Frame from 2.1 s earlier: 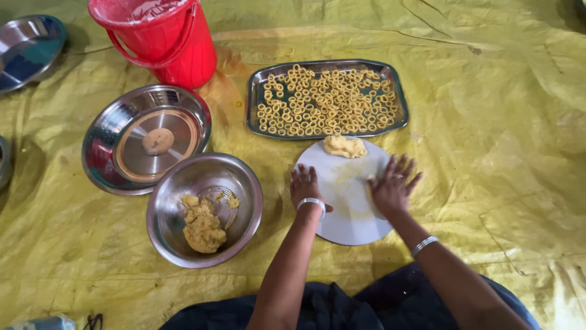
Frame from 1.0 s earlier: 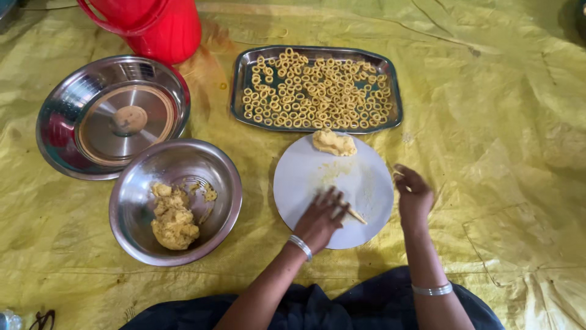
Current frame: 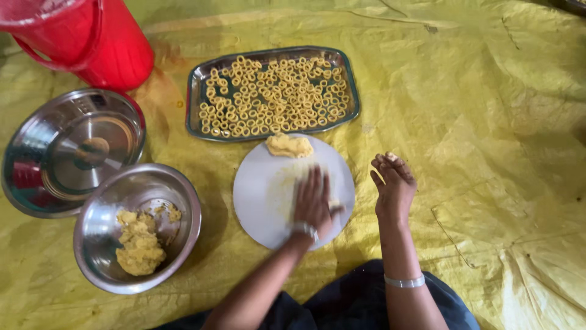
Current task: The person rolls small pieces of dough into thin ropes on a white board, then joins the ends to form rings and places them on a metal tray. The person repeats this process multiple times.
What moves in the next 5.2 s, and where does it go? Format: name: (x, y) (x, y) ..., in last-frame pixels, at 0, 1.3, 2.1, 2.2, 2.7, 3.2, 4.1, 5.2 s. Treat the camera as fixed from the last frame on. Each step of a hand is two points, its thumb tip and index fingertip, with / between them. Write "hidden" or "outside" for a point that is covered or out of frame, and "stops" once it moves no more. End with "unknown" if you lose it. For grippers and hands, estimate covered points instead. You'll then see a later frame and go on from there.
thin yellow dough rope: (328, 204) (313, 218) (311, 218) (310, 199) (334, 213) (327, 218) (328, 207) (339, 216)
left hand: (345, 211)/(325, 176) (357, 237)/(341, 198) (358, 217)/(343, 185) (355, 196)/(341, 165) (350, 225)/(336, 186) (345, 241)/(340, 201) (328, 216)/(313, 180) (341, 230)/(327, 196)
right hand: (386, 167)/(388, 157) (393, 176)/(413, 167) (393, 181)/(404, 171) (391, 181)/(405, 172) (393, 182)/(402, 172) (391, 184)/(400, 173) (390, 184)/(402, 176) (384, 184)/(398, 177)

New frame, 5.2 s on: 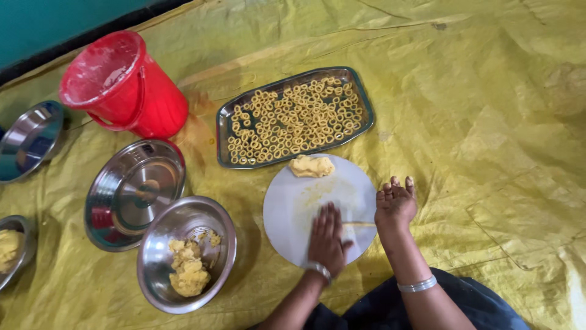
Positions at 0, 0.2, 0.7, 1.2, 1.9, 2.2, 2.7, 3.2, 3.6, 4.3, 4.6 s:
thin yellow dough rope: (350, 225) (346, 209) (342, 200) (342, 203) (337, 204) (339, 221) (333, 220) (333, 205) stops
left hand: (354, 239)/(335, 206) (350, 215)/(330, 182) (342, 222)/(324, 190) (345, 222)/(326, 193) (339, 231)/(320, 200) (334, 253)/(320, 222) (329, 251)/(312, 222) (327, 226)/(307, 201) (335, 223)/(312, 199) (338, 227)/(316, 199) (327, 236)/(308, 207)
right hand: (396, 187)/(410, 177) (402, 188)/(412, 178) (395, 189)/(410, 179) (395, 192)/(404, 182) (398, 188)/(400, 181) (387, 192)/(398, 181) stops

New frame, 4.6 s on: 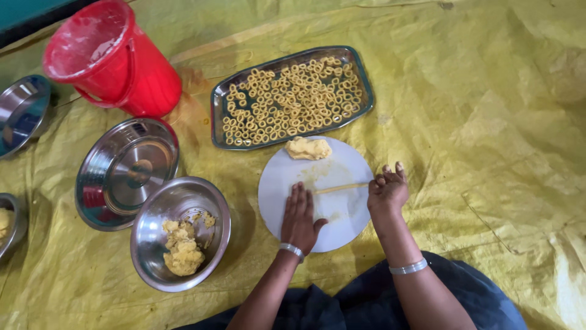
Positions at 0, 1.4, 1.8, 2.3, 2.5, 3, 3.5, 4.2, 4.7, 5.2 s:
left hand: (329, 217)/(309, 188) (337, 210)/(315, 183) (347, 228)/(325, 196) (352, 226)/(326, 193) (354, 207)/(327, 178) (364, 231)/(342, 193) (365, 229)/(347, 195) (382, 229)/(361, 191) (333, 194)/(336, 179) (306, 190)/(306, 188)
right hand: (387, 174)/(400, 162) (383, 173)/(396, 159) (383, 173)/(397, 160) (384, 174)/(397, 160) (383, 173)/(398, 160) (384, 173)/(398, 160) (395, 171)/(403, 160) (430, 166)/(449, 155) stops

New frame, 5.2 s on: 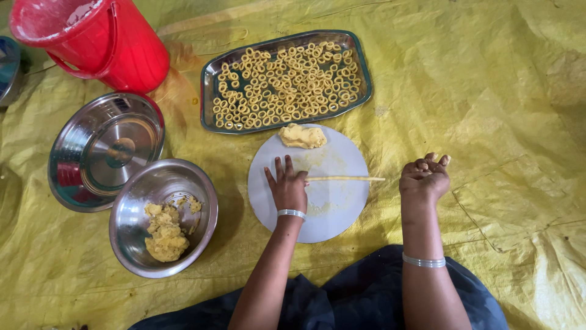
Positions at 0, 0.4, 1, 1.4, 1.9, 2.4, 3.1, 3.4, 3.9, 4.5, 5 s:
thin yellow dough rope: (341, 178) (302, 181) (284, 185) (290, 181) (293, 181) (297, 196) (307, 194) (307, 183) (307, 180) (313, 197) (307, 193)
left hand: (305, 181)/(305, 179) (263, 184)/(261, 189) (344, 187)/(336, 151) (351, 179)/(337, 142) (356, 190)/(352, 152) (349, 216)/(351, 175) (368, 195)/(361, 156) (370, 179)/(365, 141) (373, 170)/(367, 133) (343, 195)/(323, 158) (358, 193)/(348, 155)
right hand: (431, 163)/(447, 154) (430, 163)/(446, 155) (424, 162)/(444, 154) (421, 165)/(439, 156) (414, 164)/(433, 156) (414, 164)/(432, 156) (410, 166)/(427, 156) (410, 166)/(426, 158) (405, 167)/(422, 157) stops

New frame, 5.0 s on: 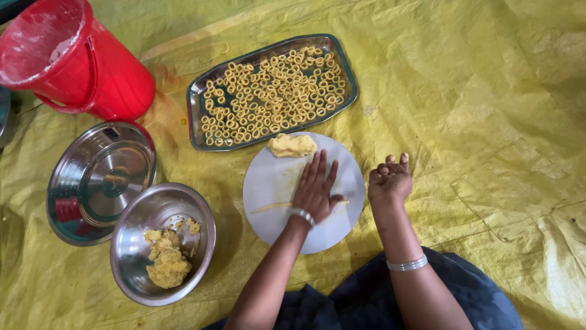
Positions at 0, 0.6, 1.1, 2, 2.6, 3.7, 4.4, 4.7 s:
thin yellow dough rope: (295, 204) (300, 196) (295, 187) (305, 193) (308, 190) (309, 195) (293, 202) (269, 202)
left hand: (347, 197)/(332, 160) (350, 177)/(332, 146) (337, 165)/(324, 140) (356, 227)/(336, 192) (369, 221)/(346, 187) (340, 236)/(331, 216) (314, 212)/(320, 208) (296, 199)/(293, 189)
right hand: (392, 166)/(405, 153) (390, 168)/(405, 155) (389, 167)/(405, 155) (389, 167)/(403, 154) (388, 167)/(402, 154) (366, 160)/(364, 145) (315, 211)/(315, 204) (303, 216)/(299, 199)

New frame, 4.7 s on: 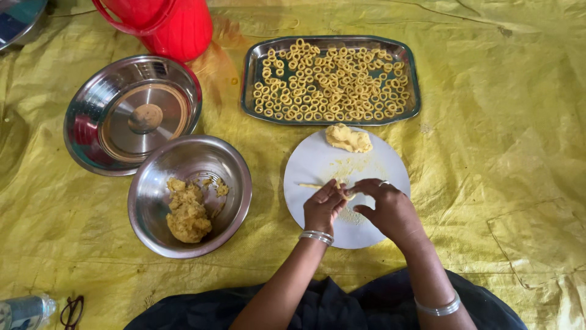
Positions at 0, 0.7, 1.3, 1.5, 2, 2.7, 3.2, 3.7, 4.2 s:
thin yellow dough rope: (322, 187) (340, 183) (338, 190) (336, 189) (339, 190) (335, 188) (328, 188) (330, 188) (335, 189)
small yellow dough ring: hidden hidden (342, 199) (342, 199) (344, 205) (346, 213) (347, 217) (349, 214) (343, 211)
left hand: (340, 191)/(336, 181) (340, 190)/(335, 170) (337, 192)/(334, 171) (336, 193)/(331, 172) (337, 202)/(337, 179) (342, 205)/(338, 188) (344, 208)/(342, 191) (345, 208)/(348, 199) (338, 204)/(343, 204)
right hand: (357, 208)/(357, 192) (361, 188)/(358, 183) (348, 200)/(349, 194) (349, 203)/(349, 197) (350, 202)/(348, 197) (362, 199)/(352, 187) (352, 206)/(349, 202) (365, 204)/(354, 192) (374, 189)/(368, 179)

